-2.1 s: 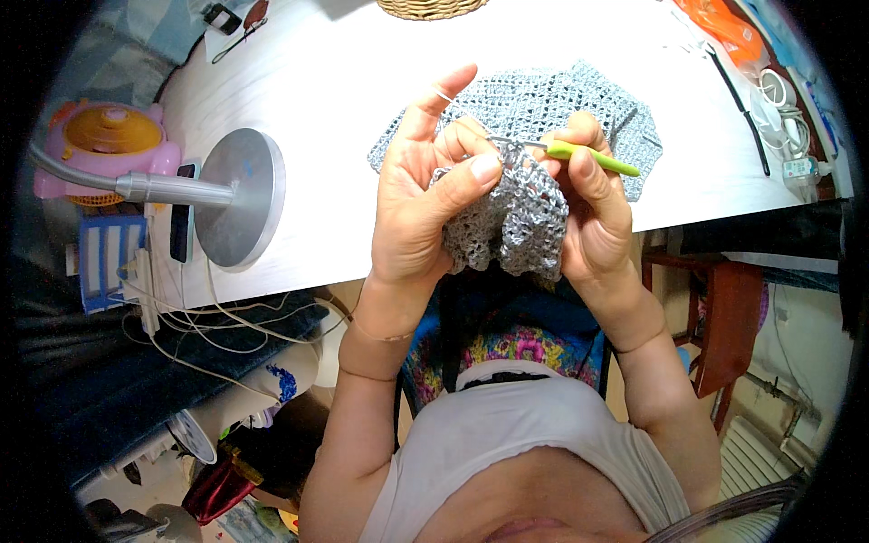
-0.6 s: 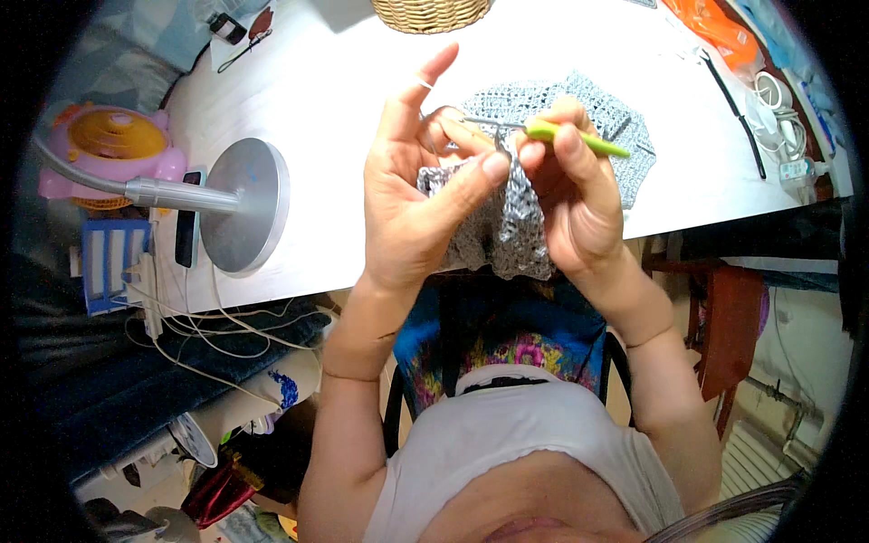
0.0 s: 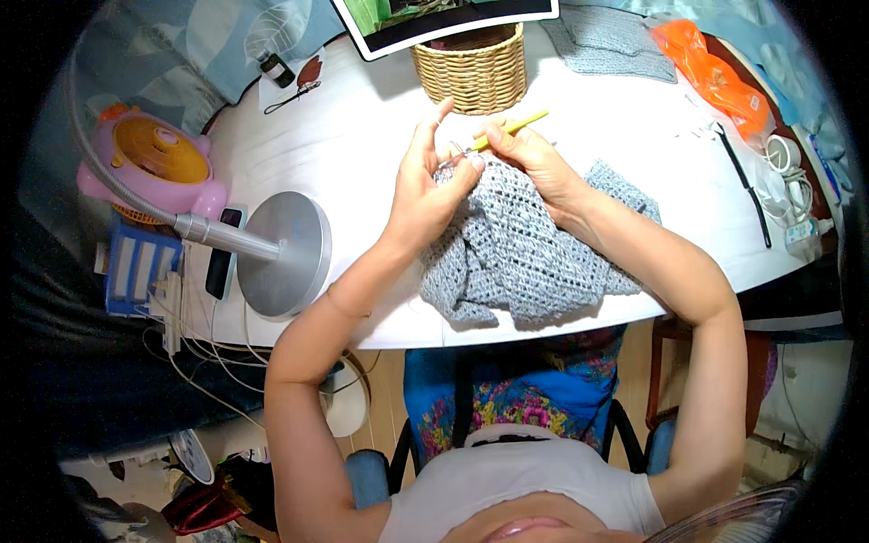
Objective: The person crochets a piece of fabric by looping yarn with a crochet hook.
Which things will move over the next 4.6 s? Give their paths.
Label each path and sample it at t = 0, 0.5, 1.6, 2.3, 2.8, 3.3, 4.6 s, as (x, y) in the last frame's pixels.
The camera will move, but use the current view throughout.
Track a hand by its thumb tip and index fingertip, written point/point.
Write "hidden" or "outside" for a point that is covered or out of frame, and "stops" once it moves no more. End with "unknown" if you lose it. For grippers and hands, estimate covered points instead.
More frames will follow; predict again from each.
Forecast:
left hand: (479, 164)/(451, 107) (441, 160)/(456, 130) (441, 174)/(447, 127) (455, 159)/(455, 138) (455, 160)/(454, 138) (455, 161)/(454, 137) (489, 196)/(435, 111)
right hand: (490, 127)/(481, 139) (495, 137)/(480, 146) (508, 131)/(487, 137) (493, 135)/(481, 142) (495, 135)/(483, 140) (495, 136)/(483, 142) (510, 124)/(487, 131)

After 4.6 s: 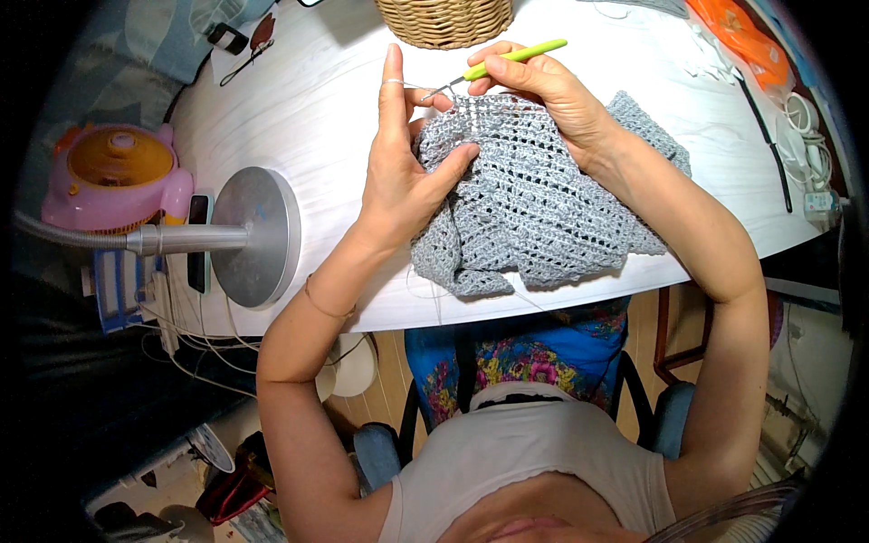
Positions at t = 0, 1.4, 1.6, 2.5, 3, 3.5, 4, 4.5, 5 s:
green-handled crochet hook: (502, 61) (537, 20) (562, 7) (534, 24) (577, 7) (529, 29) (525, 50) stops
grey crocheted fabric: (519, 197) (531, 163) (535, 154) (519, 160) (525, 145) (502, 163) (512, 176) (495, 171) (484, 178)
left hand: (476, 148)/(396, 51) (372, 125)/(387, 4) (352, 91)/outside (336, 137)/(338, 31) (231, 82)/outside (314, 178)/(322, 71) (298, 183)/(274, 117) (121, 295)/(125, 298) (113, 360)/(124, 369)
right hand: (496, 58)/(467, 69) (528, 13)/(502, 32) outside/(546, 14) (524, 12)/(499, 29) (578, 3)/(556, 10) (516, 23)/(488, 38) (504, 47)/(484, 63) (513, 49)/(498, 57) (520, 41)/(498, 55)

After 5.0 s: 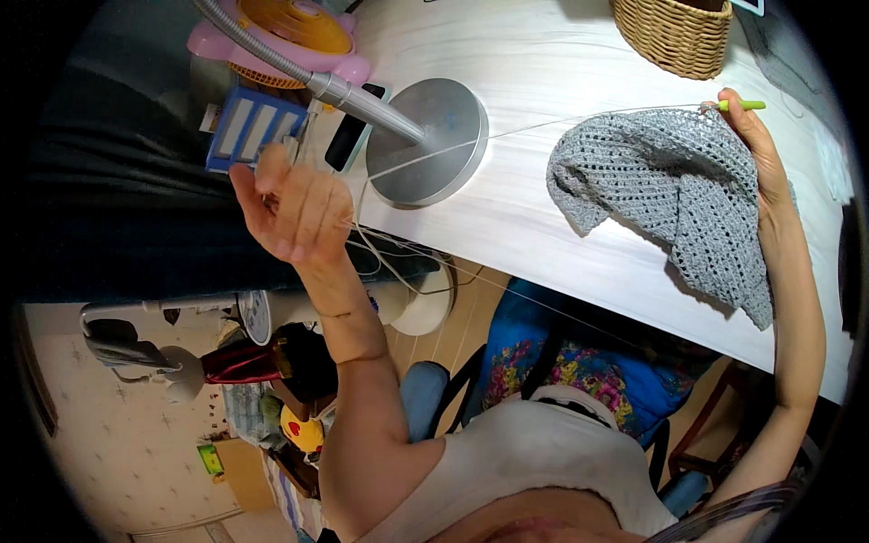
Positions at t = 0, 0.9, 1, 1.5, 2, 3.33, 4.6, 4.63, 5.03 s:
green-handled crochet hook: (733, 105) (723, 116) (728, 114) (724, 110) (728, 110) (739, 108) (746, 115) (744, 113) (747, 121)
grey crocheted fabric: (665, 190) (679, 206) (689, 208) (700, 209) (707, 212) (696, 205) (693, 205) stops
left hand: (242, 169)/(262, 177) (357, 226)/(366, 249) (373, 217)/(379, 237) (682, 148)/(667, 105) (674, 121)/(662, 137) (687, 142)/(679, 74) (684, 128)/(660, 72) (682, 126)/(660, 72) (681, 119)/(641, 60)
right hand: (731, 97)/(711, 98) (730, 109)/(705, 115) (731, 111)/(701, 119) (726, 102)/(695, 104) (732, 102)/(706, 110) (732, 108)/(722, 95) (734, 104)/(729, 99) stops

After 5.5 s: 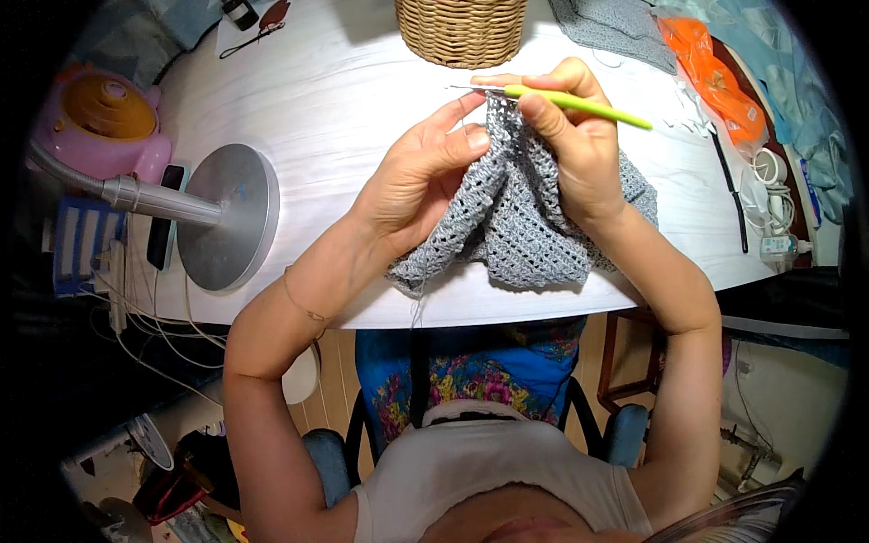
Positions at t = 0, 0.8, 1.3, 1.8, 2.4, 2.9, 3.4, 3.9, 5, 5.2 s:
green-handled crochet hook: (551, 99) (545, 81) (549, 139) (557, 101) (556, 131) (555, 191) (577, 132) (550, 173) (578, 172) (585, 172)
grey crocheted fabric: (509, 204) (493, 205) (496, 205) (492, 203) (493, 205) (509, 229) (503, 223) stops
left hand: (482, 138)/(488, 100) (463, 118)/(429, 59) (459, 115)/(447, 81) (461, 116)/(417, 38) (456, 115)/(427, 63) (481, 139)/(459, 72) (481, 143)/(451, 50) (479, 153)/(421, 35) (496, 163)/(408, 30) (489, 159)/(406, 26)
right hand: (530, 100)/(536, 87) (536, 76)/(524, 79) (504, 137)/(513, 121) (525, 105)/(527, 89) (509, 125)/(520, 109) (513, 156)/(532, 149) (570, 123)/(557, 121) (547, 153)/(540, 159) (575, 168)/(565, 156) (582, 162)/(576, 154)

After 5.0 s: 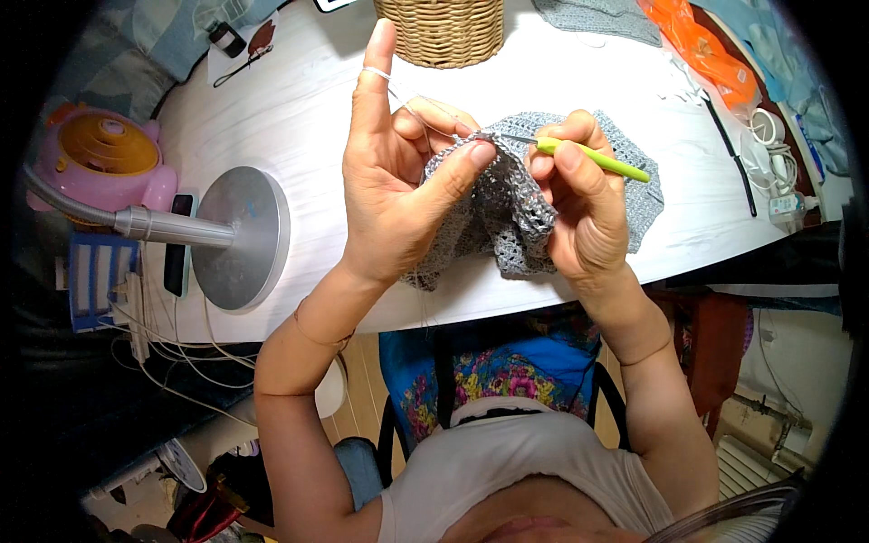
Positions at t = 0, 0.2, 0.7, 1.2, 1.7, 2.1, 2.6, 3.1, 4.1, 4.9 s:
green-handled crochet hook: (570, 151) (578, 150) (578, 154) (575, 158) (569, 166) (573, 135) (622, 3) (610, 44) (661, 110) (642, 176)
grey crocheted fabric: (505, 204) (507, 204) (503, 204) (506, 209) (482, 214) (515, 205) (571, 191) (536, 167) (584, 184) (593, 214)
left hand: (488, 152)/(387, 38) (481, 149)/(384, 33) (489, 150)/(367, 35) (481, 146)/(372, 42) (370, 87)/(317, 29) (434, 161)/(334, 29) (582, 204)/outside (287, 181)/(343, 167) (551, 90)/(536, 106) (619, 204)/(490, 154)
right hand: (566, 147)/(556, 137) (572, 141)/(567, 134) (564, 146)/(565, 134) (543, 162)/(563, 138) (522, 162)/(539, 138) (510, 118)/(527, 98) outside (603, 25)/(576, 20) (623, 87)/(626, 75) (577, 135)/(626, 132)

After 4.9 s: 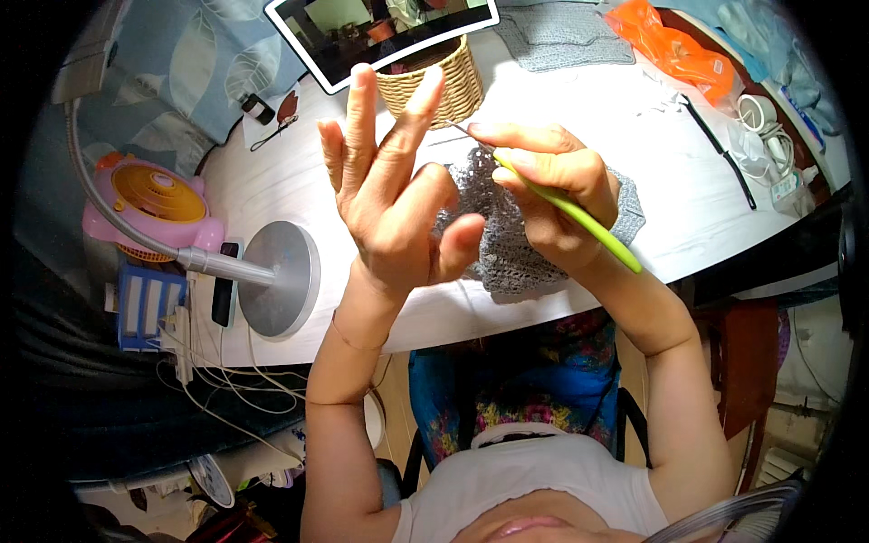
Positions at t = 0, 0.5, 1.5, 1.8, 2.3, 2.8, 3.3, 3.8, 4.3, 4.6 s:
green-handled crochet hook: (547, 193) (557, 155) (506, 138) (506, 138) (530, 175) (509, 202) (498, 142) (510, 190) (498, 211) (509, 199)
grey crocheted fabric: (509, 231) (506, 223) (483, 228) (477, 235) (468, 237) (466, 243) (467, 240) (467, 239) (470, 226) (484, 228)
left hand: (481, 216)/(431, 201) (477, 161)/(464, 93) (456, 194)/(401, 112) (440, 194)/(406, 120) (430, 189)/(413, 125) (436, 189)/(386, 117) (437, 189)/(393, 123) (444, 197)/(396, 117) (440, 197)/(388, 142) (460, 205)/(388, 123)
right hand: (490, 174)/(521, 163) (526, 158)/(547, 133) (510, 128)/(492, 129) (505, 136)/(491, 137) (481, 191)/(487, 165) (463, 194)/(475, 177) (495, 141)/(485, 140) (515, 187)/(502, 180) (508, 200)/(493, 199) (529, 205)/(523, 194)

